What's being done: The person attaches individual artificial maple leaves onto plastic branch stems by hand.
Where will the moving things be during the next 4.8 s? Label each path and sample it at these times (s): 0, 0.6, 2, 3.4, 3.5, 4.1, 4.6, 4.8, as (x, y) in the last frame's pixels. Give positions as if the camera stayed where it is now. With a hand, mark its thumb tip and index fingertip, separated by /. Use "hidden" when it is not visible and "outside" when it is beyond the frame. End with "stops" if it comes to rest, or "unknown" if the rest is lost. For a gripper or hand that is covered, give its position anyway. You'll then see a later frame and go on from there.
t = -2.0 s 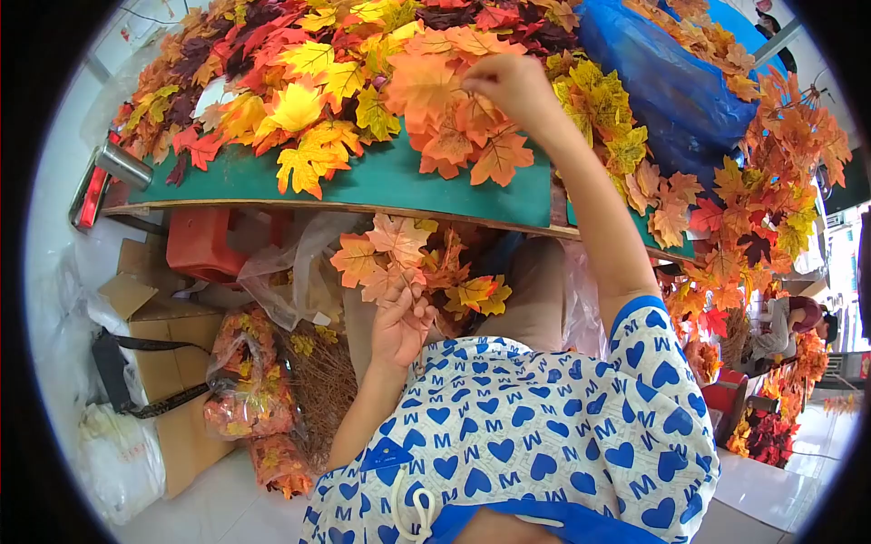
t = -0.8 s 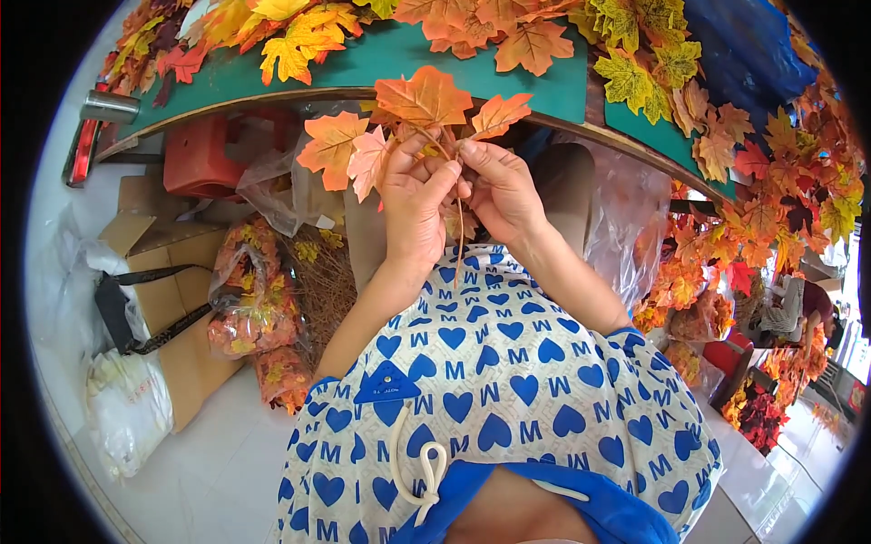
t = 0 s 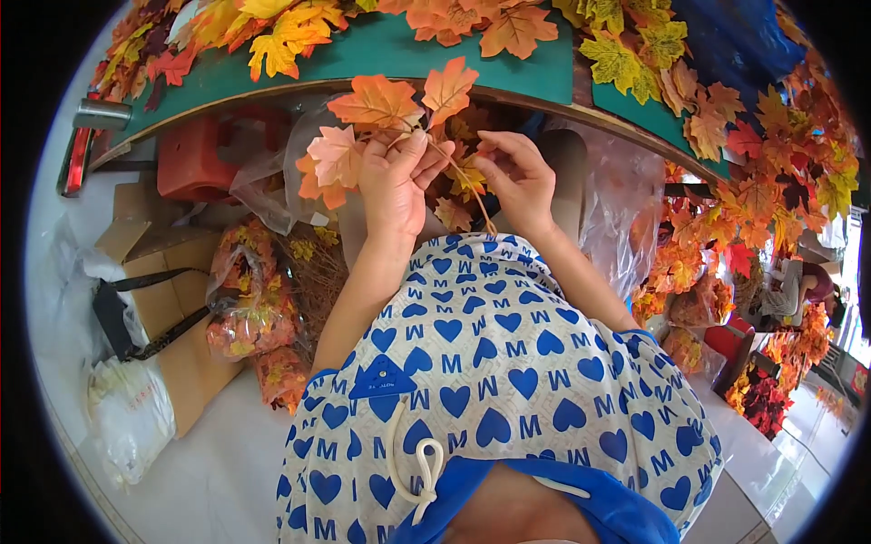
leafy maple garland branch: (395, 139) (484, 156) (823, 101) (675, 123) (701, 128) (830, 374) hidden hidden
orange maple leaf sprig: (406, 101) (493, 122) hidden hidden hidden hidden hidden hidden
left hand: (421, 134)/(415, 128) (505, 172)/(512, 160) (453, 165)/(453, 162) (677, 160)/(676, 142) (702, 174)/(700, 151) (556, 210)/(562, 204) (448, 209)/(453, 201) (312, 196)/(321, 194)
right hand: (477, 161)/(479, 139) (579, 158)/(569, 155) unknown

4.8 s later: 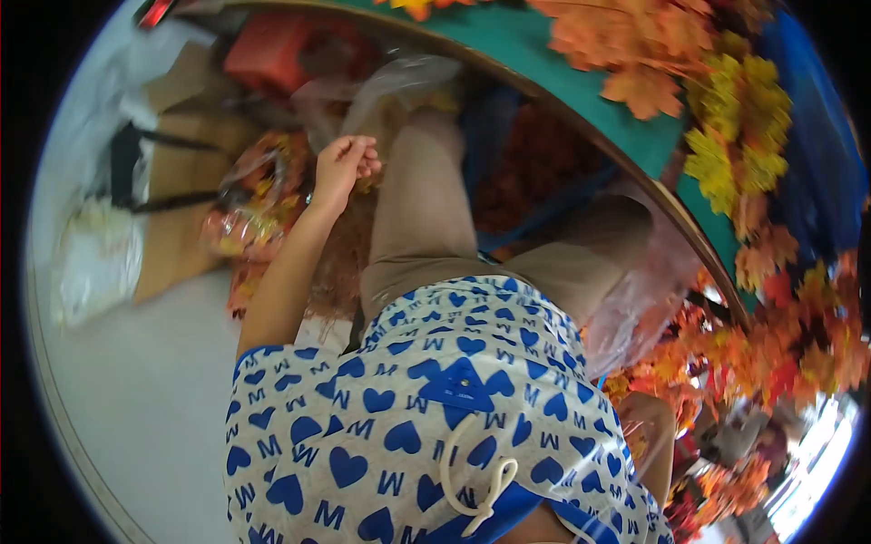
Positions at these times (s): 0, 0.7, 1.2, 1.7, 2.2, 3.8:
brown plastic branch stem: hidden hidden (347, 231) (331, 200) (361, 277) (387, 254)
left hand: (364, 140)/(374, 142) (383, 214)/(370, 205) (340, 224)/(346, 225) (312, 235)/(307, 226) (237, 228)/(236, 229) (227, 158)/(228, 156)
right hand: (631, 406)/(621, 402) (548, 285)/(544, 277) (495, 220)/(487, 215) (336, 211)/(331, 217) (475, 274)/(466, 282) (655, 426)/(661, 424)

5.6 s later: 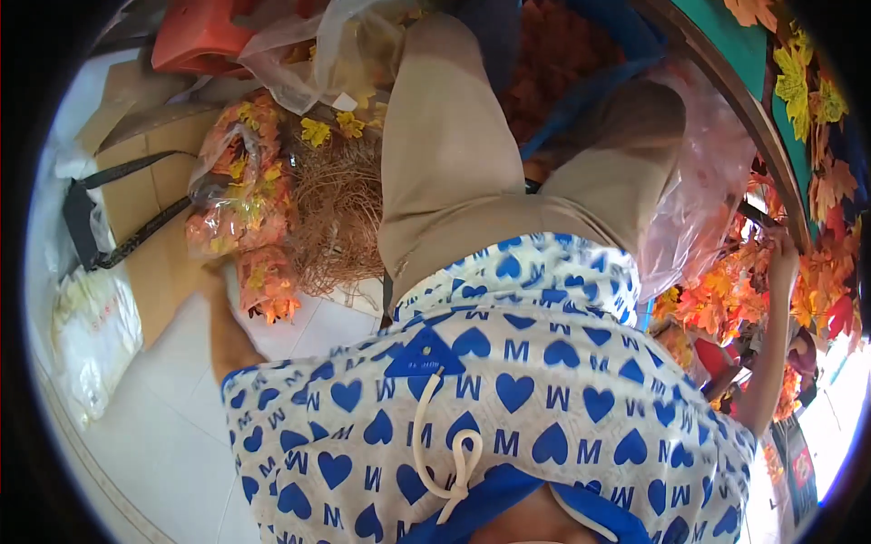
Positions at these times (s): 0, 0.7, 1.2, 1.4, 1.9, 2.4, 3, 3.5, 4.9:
brown plastic branch stem: hidden hidden (615, 262) (628, 172) (651, 144) (606, 94) (579, 107) (674, 84) (669, 129)
left hand: (228, 257)/(224, 256) (652, 207)/(658, 200) (615, 166)/(619, 164) (577, 60)/(581, 57) (471, 34)/(472, 23) (603, 103)/(599, 87) (573, 128)/(579, 114) (673, 56)/(668, 38) (682, 83)/(682, 48)
right hand: (750, 228)/(745, 233) (597, 256)/(596, 236) (758, 265)/(755, 228) (699, 298)/(669, 250) (668, 179)/(660, 152) (612, 152)/(626, 131) unknown

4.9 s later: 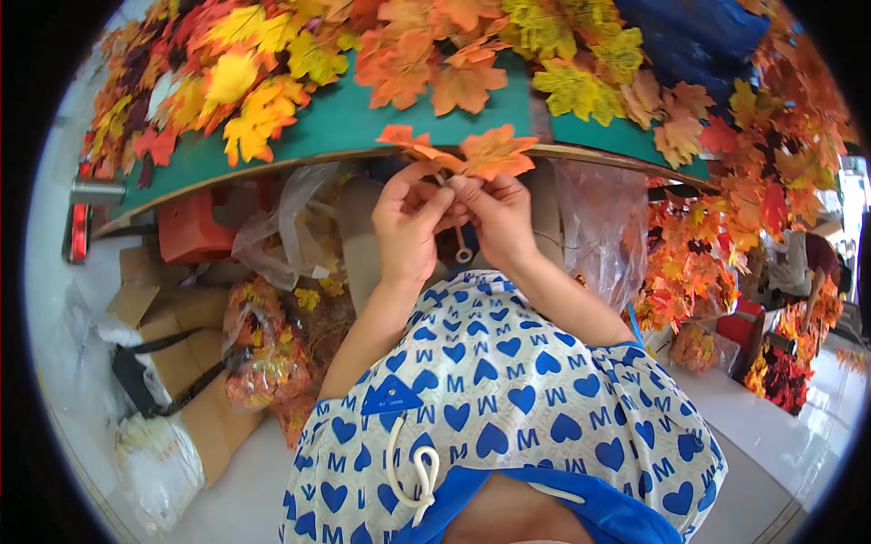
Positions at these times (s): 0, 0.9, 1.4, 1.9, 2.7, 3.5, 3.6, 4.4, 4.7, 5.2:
brown plastic branch stem: (455, 222) (430, 239) (422, 235) (421, 220) (445, 232) (439, 231) (437, 231) (446, 222) (423, 227) (409, 234)
red-orange maple leaf sprig: (463, 152) (434, 201) (456, 213) (450, 195) (448, 248) (443, 247) (442, 246) (439, 269) (438, 276) (404, 303)
yellow-green maple leaf sprig: hidden (604, 50) (604, 51) (646, 62) (444, 154) (442, 159) (441, 159) (464, 174) (435, 185) (410, 200)
left hand: (445, 189)/(437, 166) (412, 205)/(405, 191) (427, 218)/(425, 196) (434, 205)/(424, 170) (446, 197)/(426, 154) (439, 196)/(423, 158) (438, 196)/(422, 158) (425, 201)/(427, 179) (405, 204)/(409, 200) (388, 208)/(396, 206)
right hand: (459, 181)/(461, 176) (576, 84)/(579, 69) (589, 74)/(583, 65) (622, 76)/(627, 64) (463, 175)/(456, 166) (453, 182)/(450, 171) (452, 183)/(448, 172) (449, 206)/(449, 191) (442, 215)/(433, 207) (579, 66)/(589, 51)

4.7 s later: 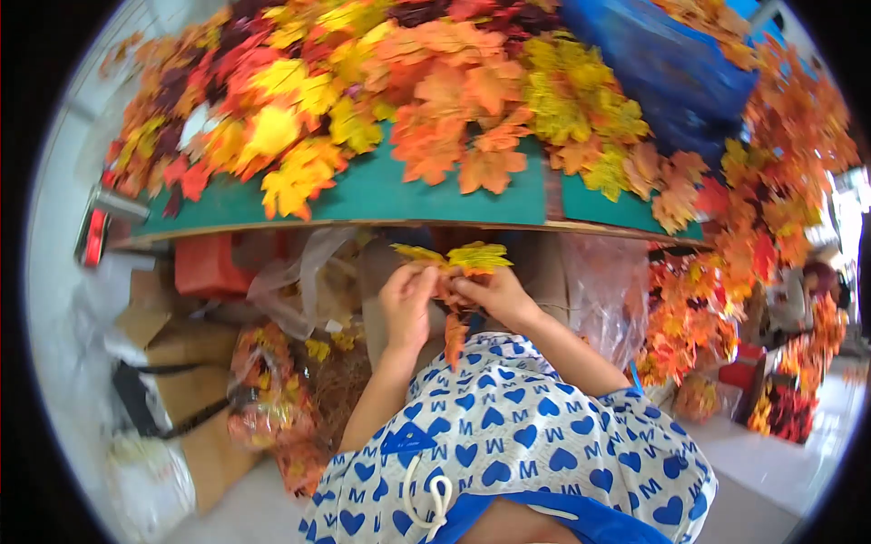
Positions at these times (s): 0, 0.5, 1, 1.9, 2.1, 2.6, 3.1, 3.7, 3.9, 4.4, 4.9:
brown plastic branch stem: (442, 292) (428, 297) (420, 296) (448, 309) (452, 311) (450, 315) (446, 313) (454, 300) (462, 308) stops
red-orange maple leaf sprig: (455, 337) (422, 361) (419, 361) (429, 367) (432, 369) (433, 372) (427, 374) (455, 366) stops
yellow-green maple leaf sprig: (456, 256) (432, 267) (422, 268) (457, 284) (462, 283) (459, 284) (457, 284) (455, 256) (459, 254) (462, 251) (465, 248)
amber maple leaf sprig: hidden hidden hidden hidden hidden (586, 124) (584, 102) (485, 229) (479, 233) stops
left hand: (428, 270)/(431, 267) (411, 273)/(417, 271) (406, 274)/(412, 272) (435, 288)/(441, 277) (442, 291)/(448, 280) (445, 293)/(448, 281) (444, 290)/(445, 272) (464, 270)/(452, 240) stops
right hand: (460, 282)/(451, 274) (583, 143)/(592, 127) (557, 122)/(580, 110) (569, 114)/(578, 114) (567, 118)/(579, 120) (582, 119)/(583, 115) (594, 67)/(591, 77) (485, 250)/(479, 247) (484, 249)/(478, 240) (484, 250)/(482, 243) (479, 261)/(480, 250)

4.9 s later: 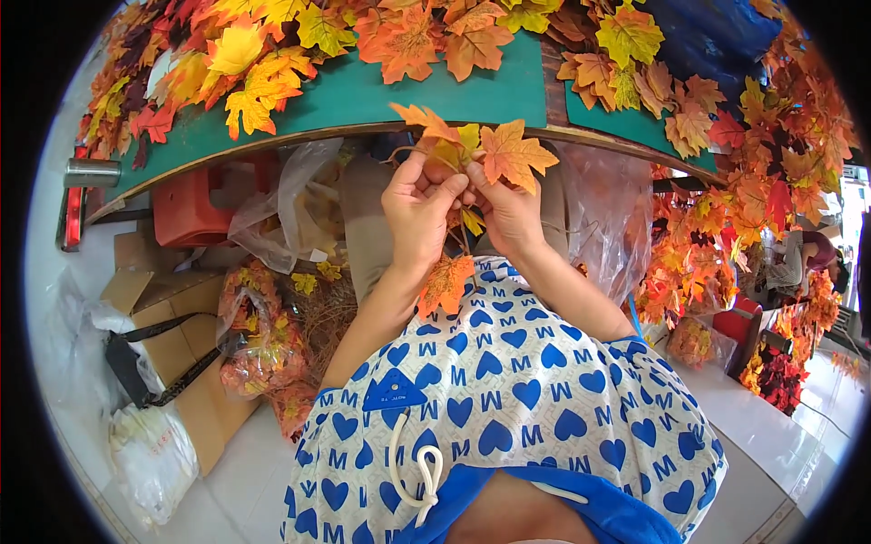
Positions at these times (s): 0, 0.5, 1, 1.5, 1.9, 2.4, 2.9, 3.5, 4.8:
brown plastic branch stem: (457, 220) (454, 216) (449, 214) (434, 203) (434, 194) (436, 167) (424, 187) (418, 199) (443, 182)
red-orange maple leaf sprig: (445, 284) (444, 284) (437, 284) (436, 283) (437, 266) (432, 268) (418, 269) (407, 269) (433, 280)
yellow-green maple leaf sprig: (459, 150) (474, 148) (457, 150) (459, 167) (437, 166) (455, 201) (490, 211) (437, 198) (480, 258)
amber maple leaf sprig: (479, 141) (492, 145) (490, 150) (494, 166) (492, 160) (476, 242) (492, 224) (477, 210) (530, 271)
large orange maple leaf sprig: hidden hidden hidden hidden (467, 23) (467, 23) (467, 23) (446, 16) outside
left hand: (464, 177)/(446, 139) (469, 177)/(443, 127) (464, 179)/(434, 120) (454, 191)/(454, 148) (447, 195)/(448, 187) (431, 168)/(440, 159) (417, 194)/(421, 184) (410, 203)/(410, 196) (452, 166)/(448, 156)
right hand: (476, 166)/(477, 155) (486, 170)/(492, 153) (482, 173)/(484, 160) (462, 232)/(458, 220) (464, 190)/(458, 170) (461, 174)/(457, 163) (437, 234)/(430, 217) (441, 43)/(450, 39) (479, 2)/outside

